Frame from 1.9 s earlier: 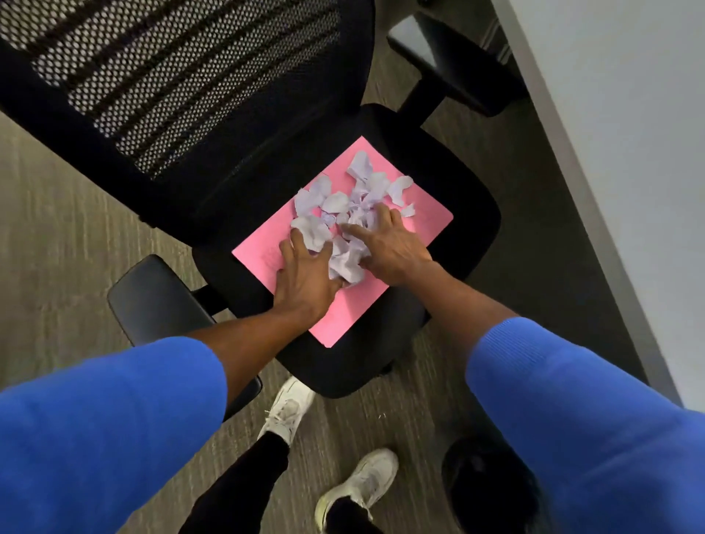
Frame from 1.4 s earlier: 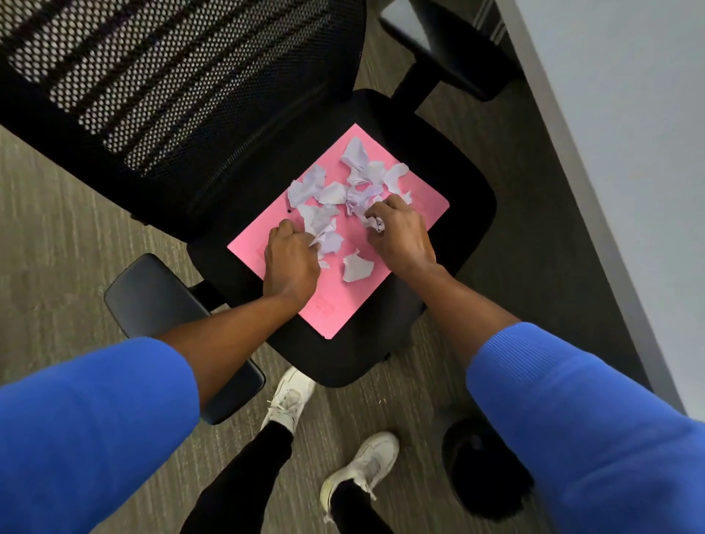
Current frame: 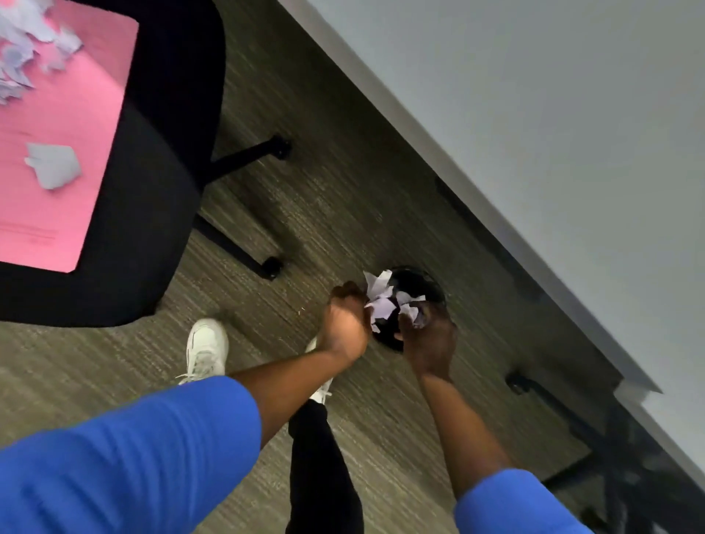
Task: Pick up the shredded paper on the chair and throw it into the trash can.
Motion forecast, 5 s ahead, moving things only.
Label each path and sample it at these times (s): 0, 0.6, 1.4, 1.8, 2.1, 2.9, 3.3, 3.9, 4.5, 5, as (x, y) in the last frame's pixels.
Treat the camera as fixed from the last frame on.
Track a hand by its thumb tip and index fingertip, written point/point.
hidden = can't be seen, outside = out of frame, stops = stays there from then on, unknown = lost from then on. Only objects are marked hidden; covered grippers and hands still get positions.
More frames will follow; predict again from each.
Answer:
handful of white paper shreds: (378, 297) (403, 307) (388, 297) hidden hidden hidden hidden hidden hidden hidden
handful of white paper shreds: (412, 308) (423, 315) (394, 299) hidden hidden hidden hidden hidden hidden hidden
handful of white paper shreds: outside outside outside outside outside outside (18, 123) (110, 126) (353, 260) (400, 301)
handful of white paper shreds: (28, 50) (28, 50) (28, 50) (28, 50) (28, 50) (23, 59) (56, 81) (212, 152) (382, 304) (422, 323)
left hand: (368, 303)/(365, 303) (399, 315)/(393, 303) (381, 313)/(371, 314) (241, 237)/(235, 248) (102, 169)/(4, 151) (21, 128)/outside outside (77, 137)/(75, 128) (341, 273)/(346, 260) (404, 296)/(393, 299)
right hand: (406, 311)/(410, 309) (412, 317)/(420, 314) (400, 309)/(406, 295) (306, 244)/(309, 214) (191, 168)/(194, 128) (27, 90)/outside (27, 81)/(29, 64) (192, 148)/(196, 139) (377, 305)/(384, 304) (413, 325)/(419, 324)

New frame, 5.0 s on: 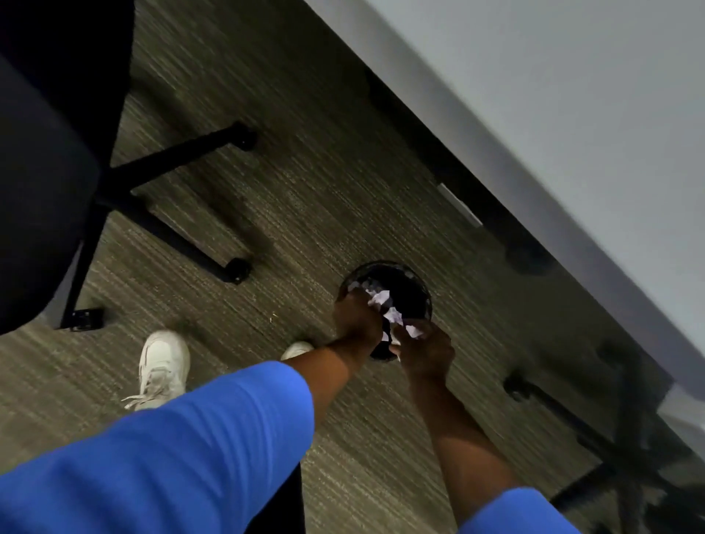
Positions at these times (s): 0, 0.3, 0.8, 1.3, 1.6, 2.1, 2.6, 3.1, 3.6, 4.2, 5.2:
handful of white paper shreds: (377, 299) (391, 303) (363, 299) hidden hidden hidden hidden hidden hidden hidden hidden
handful of white paper shreds: (402, 325) (399, 331) (373, 304) hidden hidden hidden hidden hidden hidden hidden hidden
large white paper scrap: outside outside outside outside outside outside outside (160, 142) (349, 299) hidden hidden
small white paper scrap: outside outside outside outside outside outside outside (246, 228) (399, 329) hidden hidden
left hand: (380, 294)/(369, 298) (389, 303)/(376, 299) (365, 322)/(363, 328) (210, 218)/(207, 232) outside outside outside (149, 114)/(146, 106) (358, 290)/(352, 287) (379, 342)/(378, 318) (151, 195)/(143, 213)
right hand: (392, 327)/(399, 326) (402, 330)/(405, 325) (389, 329)/(389, 318) (276, 250)/(275, 226) (77, 131)/(70, 101) outside outside (231, 230)/(232, 218) (391, 329)/(394, 321) (414, 342)/(418, 332) (232, 244)/(235, 236)

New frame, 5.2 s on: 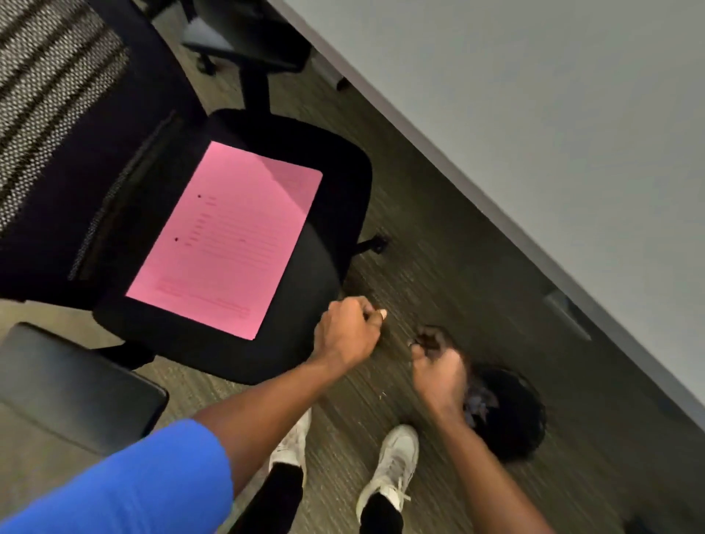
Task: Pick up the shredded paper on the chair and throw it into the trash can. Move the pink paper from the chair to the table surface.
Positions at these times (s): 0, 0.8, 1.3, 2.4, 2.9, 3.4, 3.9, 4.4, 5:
pink paper folder: (228, 239) (228, 239) (253, 247) (342, 128) outside outside outside outside outside
left hand: (381, 312)/(374, 322) (183, 251)/(143, 241) (180, 262)/(153, 258) (150, 197)/(116, 136) outside outside outside outside outside
right hand: (416, 347)/(415, 340) (262, 292)/(283, 277) (275, 296)/(292, 277) (487, 239)/(536, 171) outside outside outside outside outside

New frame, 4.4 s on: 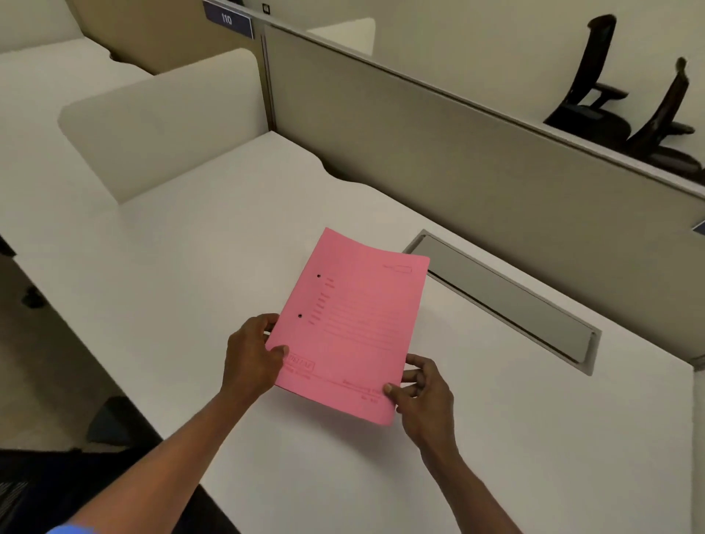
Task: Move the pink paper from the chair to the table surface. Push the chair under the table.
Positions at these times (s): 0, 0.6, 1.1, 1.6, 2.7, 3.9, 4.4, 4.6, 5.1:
black mesh office chair: (88, 479) (88, 479) (88, 479) (88, 479) (88, 479) (88, 479) (88, 479) (88, 479) outside
pink paper folder: (350, 324) (357, 262) (364, 242) (366, 236) (363, 231) stops
left hand: (281, 348)/(278, 320) (310, 273)/(300, 255) (324, 247)/(311, 234) (326, 242)/(314, 229) (249, 435)/(238, 445) outside outside outside outside
right hand: (387, 388)/(402, 360) (380, 305)/(387, 287) (378, 275)/(390, 272) (380, 267)/(392, 265) (340, 440)/(349, 423) outside outside outside outside

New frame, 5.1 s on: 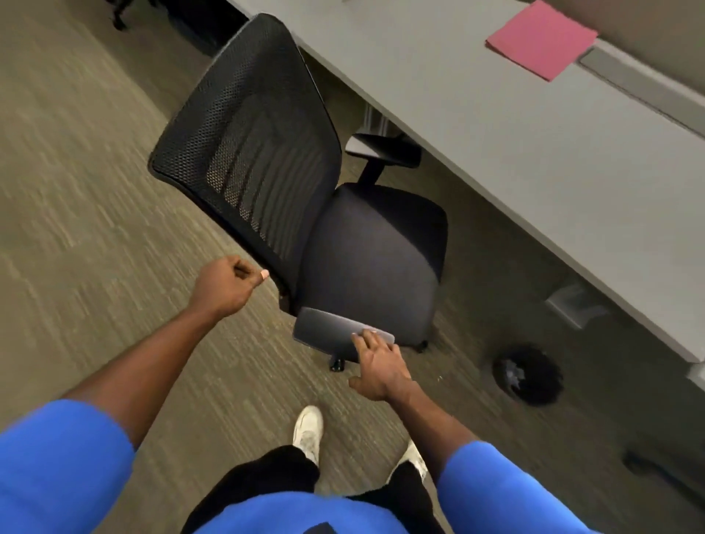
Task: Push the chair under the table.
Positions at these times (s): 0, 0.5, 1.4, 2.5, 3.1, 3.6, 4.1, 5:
black mesh office chair: (314, 231) (297, 225) (276, 267) (268, 222) (324, 182) (391, 160) (432, 158) (440, 152)
left hand: (269, 274)/(253, 277) (252, 235)/(244, 219) (163, 268)/(219, 294) (225, 172)/(233, 153) (300, 138)/(297, 126) (375, 110)/(365, 101) (427, 94)/(412, 95) (443, 100)/(429, 90)
right hand: (351, 377)/(357, 332) (350, 379)/(361, 339) (247, 292)/(290, 262) (290, 253)/(304, 276) (374, 205)/(381, 224) (456, 166)/(459, 187) (519, 148)/(521, 171) (542, 140)/(545, 173)

